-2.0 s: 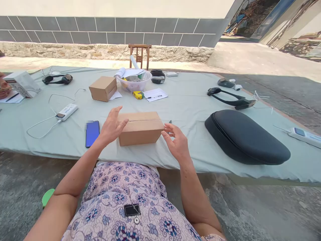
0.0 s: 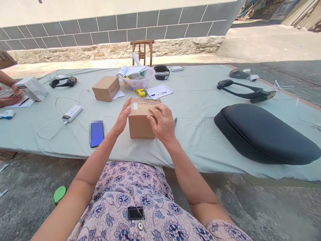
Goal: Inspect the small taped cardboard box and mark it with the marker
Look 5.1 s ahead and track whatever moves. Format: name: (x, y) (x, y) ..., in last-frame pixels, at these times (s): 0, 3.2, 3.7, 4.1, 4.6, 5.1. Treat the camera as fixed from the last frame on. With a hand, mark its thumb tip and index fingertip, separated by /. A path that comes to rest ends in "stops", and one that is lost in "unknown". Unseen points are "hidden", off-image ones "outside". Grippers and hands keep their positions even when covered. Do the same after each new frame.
small taped cardboard box: (144, 118) (143, 119) (144, 119) (137, 117) (143, 124) (141, 123)
right hand: (148, 117)/(148, 109) (148, 117)/(149, 110) (149, 118)/(154, 107) unknown

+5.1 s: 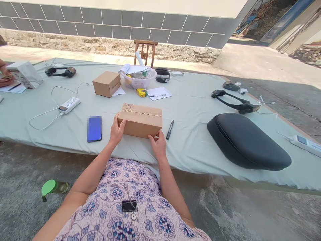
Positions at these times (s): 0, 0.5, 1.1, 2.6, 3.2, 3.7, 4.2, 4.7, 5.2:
left hand: (125, 119)/(121, 112) (129, 130)/(122, 120) (130, 131)/(124, 137) (118, 131)/(120, 127) (125, 114)/(122, 108) (120, 127)/(119, 117) (126, 125)/(115, 111) (138, 126)/(132, 119) (125, 119)/(124, 113)
right hand: (150, 135)/(154, 129) (154, 136)/(156, 129) (162, 130)/(161, 125) (154, 138)/(153, 134) (156, 122)/(156, 118) (154, 134)/(161, 124) (154, 128)/(168, 119) (145, 126)/(157, 119) (155, 133)/(151, 129)

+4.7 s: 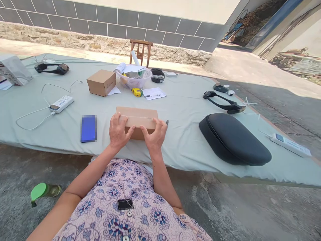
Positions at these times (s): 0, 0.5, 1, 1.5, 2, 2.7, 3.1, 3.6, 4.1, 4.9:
left hand: (134, 126)/(128, 119) (120, 119)/(119, 113) (137, 136)/(133, 122) (128, 130)/(133, 125) (117, 126)/(122, 122) (122, 128)/(119, 121) (129, 136)/(127, 123) (128, 136)/(129, 128) (119, 128)/(120, 122) (133, 138)/(116, 116)
right hand: (141, 126)/(153, 119) (150, 133)/(146, 129) (139, 133)/(138, 129) (150, 130)/(147, 129) (146, 134)/(147, 129) (144, 134)/(139, 132) (135, 139)/(128, 133) (141, 130)/(142, 128) (155, 132)/(152, 132) (143, 134)/(162, 124)

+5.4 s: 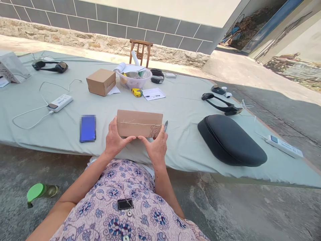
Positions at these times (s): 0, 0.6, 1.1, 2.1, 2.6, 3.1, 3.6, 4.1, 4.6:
small taped cardboard box: (139, 125) (135, 123) (132, 123) (135, 117) (135, 119) (137, 119) (134, 124) stops
left hand: (135, 137)/(116, 116) (127, 131)/(113, 116) (113, 126)/(108, 119) (108, 124)/(113, 123) (110, 124)/(114, 124) (108, 122)/(108, 120) (130, 133)/(117, 120) (131, 131)/(117, 121) (129, 130)/(117, 120)
right hand: (139, 134)/(162, 124) (153, 134)/(157, 125) (156, 135)/(156, 131) unknown

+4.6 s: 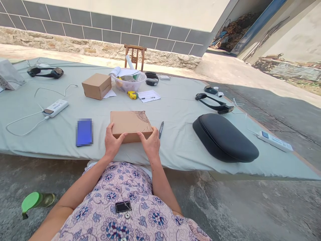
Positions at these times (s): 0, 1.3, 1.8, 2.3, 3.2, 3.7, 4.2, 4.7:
left hand: (126, 132)/(114, 123) (117, 128)/(111, 121) (132, 135)/(113, 121) (123, 130)/(111, 119) (116, 135)/(113, 124) (116, 135)/(113, 124) (115, 132)/(111, 126) (118, 132)/(109, 122)
right hand: (138, 130)/(151, 127) (156, 130)/(154, 131) (136, 134)/(155, 126) (145, 131)/(153, 124) (143, 138)/(144, 136) (143, 138)/(145, 136) (148, 136)/(153, 131) (149, 134)/(153, 129)

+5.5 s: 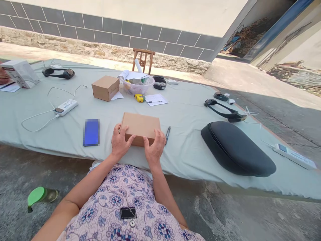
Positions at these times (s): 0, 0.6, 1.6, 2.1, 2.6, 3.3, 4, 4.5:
small taped cardboard box: (140, 129) (139, 127) (138, 125) (137, 121) (139, 129) (135, 129) (135, 127) (148, 134)
left hand: (134, 135)/(128, 128) (126, 135)/(124, 127) (124, 132)/(123, 132) (130, 139)/(124, 131) (135, 142)/(128, 135) (127, 136)/(123, 129) (138, 146)/(124, 127) (134, 154)/(133, 133)
right hand: (145, 136)/(154, 128) (153, 140)/(152, 139) (136, 146)/(155, 129) (139, 145)/(148, 131) (145, 141)/(151, 132) (140, 143)/(146, 133) (138, 143)/(142, 135) (160, 139)/(174, 130)

